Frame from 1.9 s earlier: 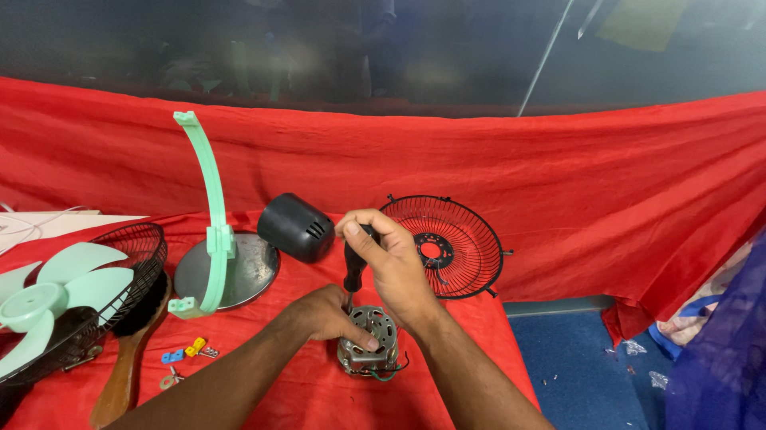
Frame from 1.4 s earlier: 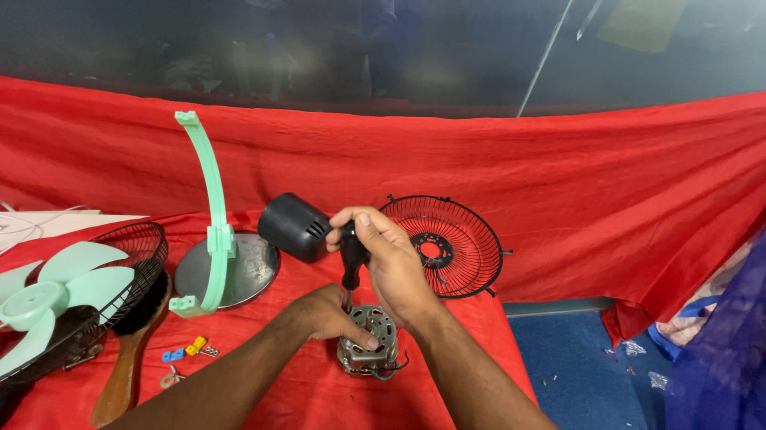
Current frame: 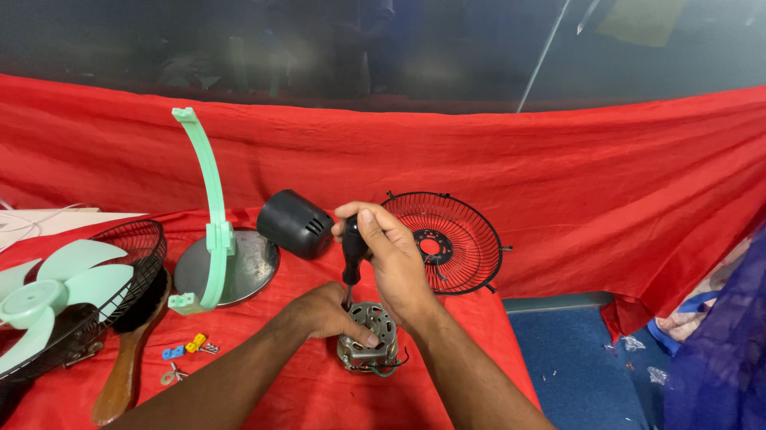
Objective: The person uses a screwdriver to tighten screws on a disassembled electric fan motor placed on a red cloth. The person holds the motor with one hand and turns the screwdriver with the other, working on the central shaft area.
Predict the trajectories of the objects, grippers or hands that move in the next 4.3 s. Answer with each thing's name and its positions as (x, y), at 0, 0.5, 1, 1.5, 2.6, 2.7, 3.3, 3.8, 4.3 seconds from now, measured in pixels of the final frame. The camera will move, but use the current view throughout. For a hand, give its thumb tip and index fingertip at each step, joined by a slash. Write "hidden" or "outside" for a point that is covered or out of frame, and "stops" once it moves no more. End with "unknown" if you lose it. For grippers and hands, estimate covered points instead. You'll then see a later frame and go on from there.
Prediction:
right hand: (367, 213)/(341, 215) (375, 210)/(346, 211) (347, 223)/(334, 220) (357, 217)/(339, 213) (361, 220)/(344, 204) (367, 213)/(343, 208) (366, 220)/(341, 211) (342, 231)/(336, 215) (339, 232)/(333, 222)

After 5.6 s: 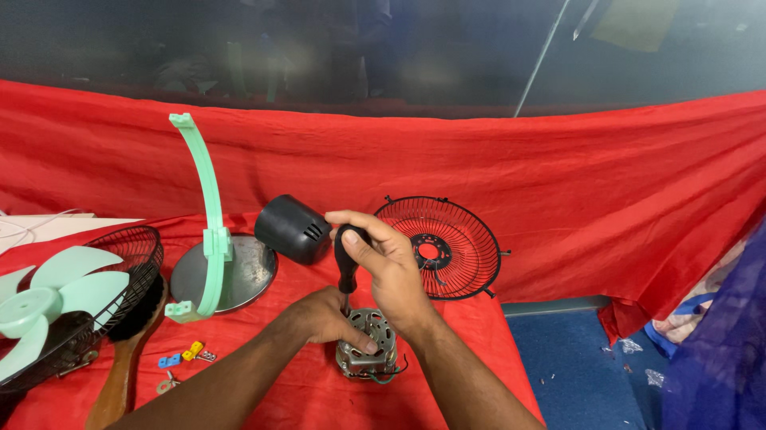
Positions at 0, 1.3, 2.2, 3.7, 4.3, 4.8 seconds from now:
right hand: (346, 237)/(331, 218) (344, 232)/(338, 211) (364, 221)/(338, 218) (349, 233)/(340, 218) (367, 223)/(338, 219) (346, 234)/(335, 220)

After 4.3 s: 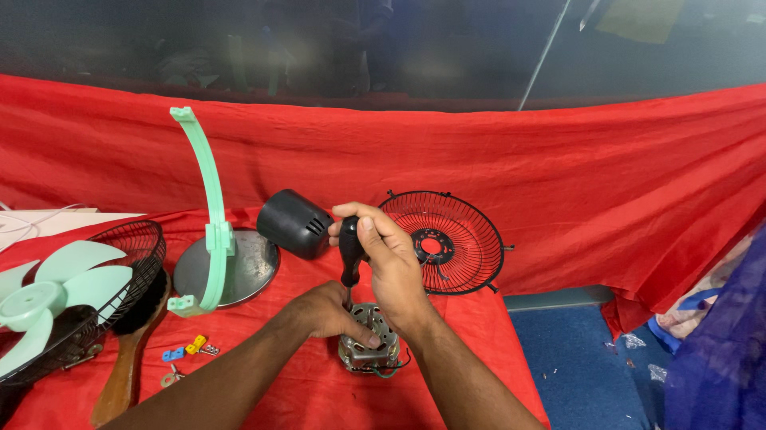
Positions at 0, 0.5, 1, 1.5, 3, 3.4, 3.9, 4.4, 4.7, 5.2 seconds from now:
black-handled screwdriver: (351, 260) (350, 263) (351, 263) (352, 260) (351, 260) (352, 261) (349, 264) (359, 252) (360, 253) (365, 246)
left hand: (373, 346)/(354, 324) (373, 347)/(350, 321) (372, 347)/(351, 322) (372, 347)/(352, 322) (373, 348)/(352, 319) (373, 346)/(348, 319) (371, 342)/(344, 328) (369, 336)/(347, 321) (364, 333)/(351, 323) (346, 307)/(346, 301)
right hand: (366, 217)/(337, 213) (346, 228)/(334, 214) (336, 239)/(335, 216) (354, 224)/(337, 211) (359, 225)/(341, 209) (348, 232)/(343, 208) (333, 252)/(342, 212) (348, 238)/(357, 197) (351, 233)/(362, 191) (355, 224)/(368, 184)

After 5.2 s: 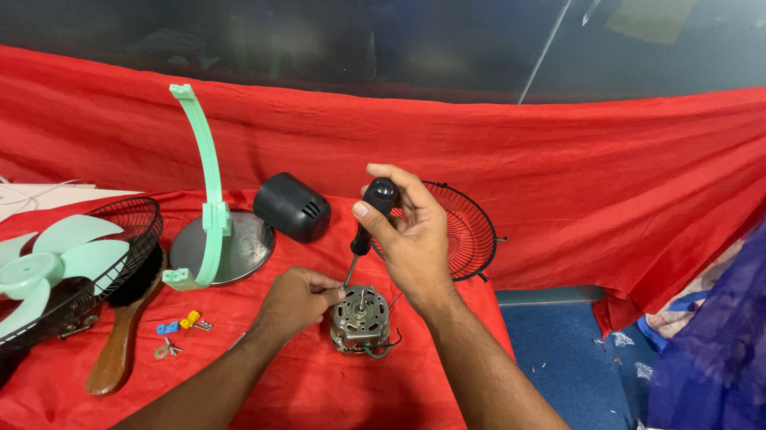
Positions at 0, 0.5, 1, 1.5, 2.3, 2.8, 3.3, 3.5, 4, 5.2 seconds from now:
black-handled screwdriver: (365, 231) (363, 229) (365, 230) (368, 233) (373, 232) (369, 233) (367, 234) (369, 233) (365, 231) (355, 243)
long silver bolt: (339, 293) (341, 291) (323, 313) (315, 345) stops
left hand: (342, 293)/(342, 287) (343, 294)/(343, 291) (316, 318)/(317, 304) (337, 290)/(340, 293) (348, 323)/(336, 325) (353, 323)/(355, 325) (352, 333)/(347, 308) (352, 335)/(354, 312) (354, 338)/(353, 311) (352, 332)/(353, 313)
right hand: (356, 209)/(371, 170) (356, 204)/(369, 165) (357, 207)/(369, 169) (361, 208)/(375, 172) (367, 205)/(379, 170) (363, 207)/(374, 173) (359, 207)/(371, 174) (363, 205)/(374, 172) (359, 203)/(372, 171) (339, 231)/(355, 194)

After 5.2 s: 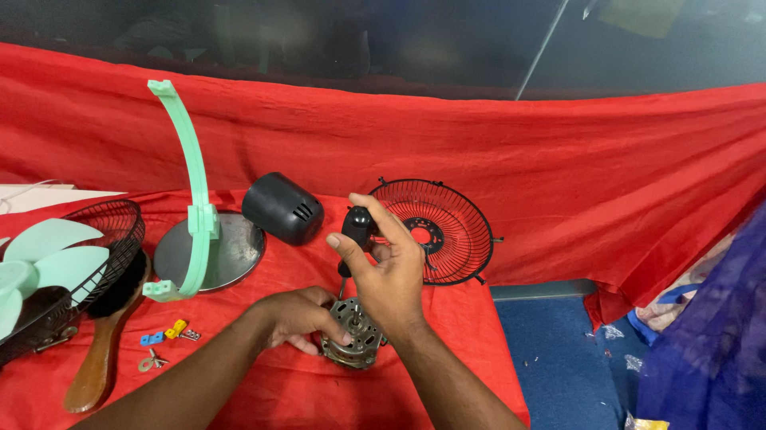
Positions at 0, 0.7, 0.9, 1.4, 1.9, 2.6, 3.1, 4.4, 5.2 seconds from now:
black-handled screwdriver: (351, 251) (352, 253) (350, 256) (331, 259) (342, 254) (338, 253) (353, 253) (347, 270) (370, 259)
right hand: (333, 239)/(351, 198) (337, 223)/(358, 197) (335, 230)/(351, 198) (323, 241)/(310, 207) (328, 234)/(327, 202) (325, 244)/(322, 197) (328, 247)/(356, 208) (351, 265)/(340, 238) (375, 244)/(381, 214)

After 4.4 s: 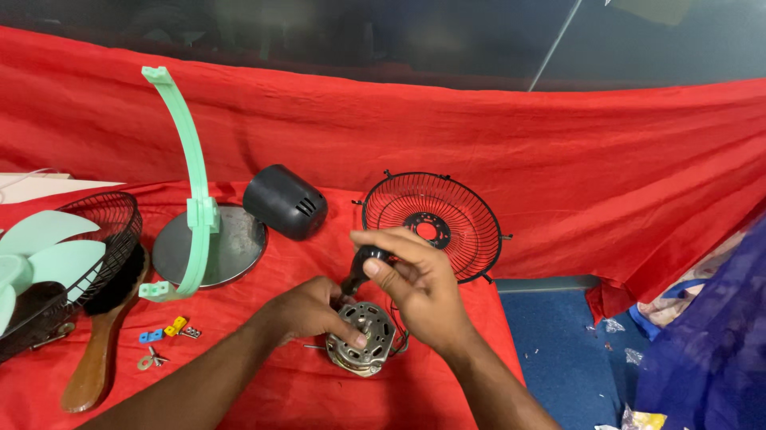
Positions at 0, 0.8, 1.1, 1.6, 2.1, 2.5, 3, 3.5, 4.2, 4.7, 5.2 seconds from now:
black-handled screwdriver: (361, 270) (387, 261) (384, 263) (372, 259) (363, 248) (367, 246) (359, 256) (367, 255) (358, 258) (360, 261) (365, 258)
right hand: (366, 266)/(354, 237) (393, 245)/(400, 213) (383, 250)/(395, 217) (378, 237)/(371, 209) (348, 228)/(354, 188) (356, 227)/(369, 187) (355, 247)/(346, 209) (352, 225)/(359, 205) (350, 233)/(341, 208) (338, 220)/(348, 206) (361, 224)/(344, 205)

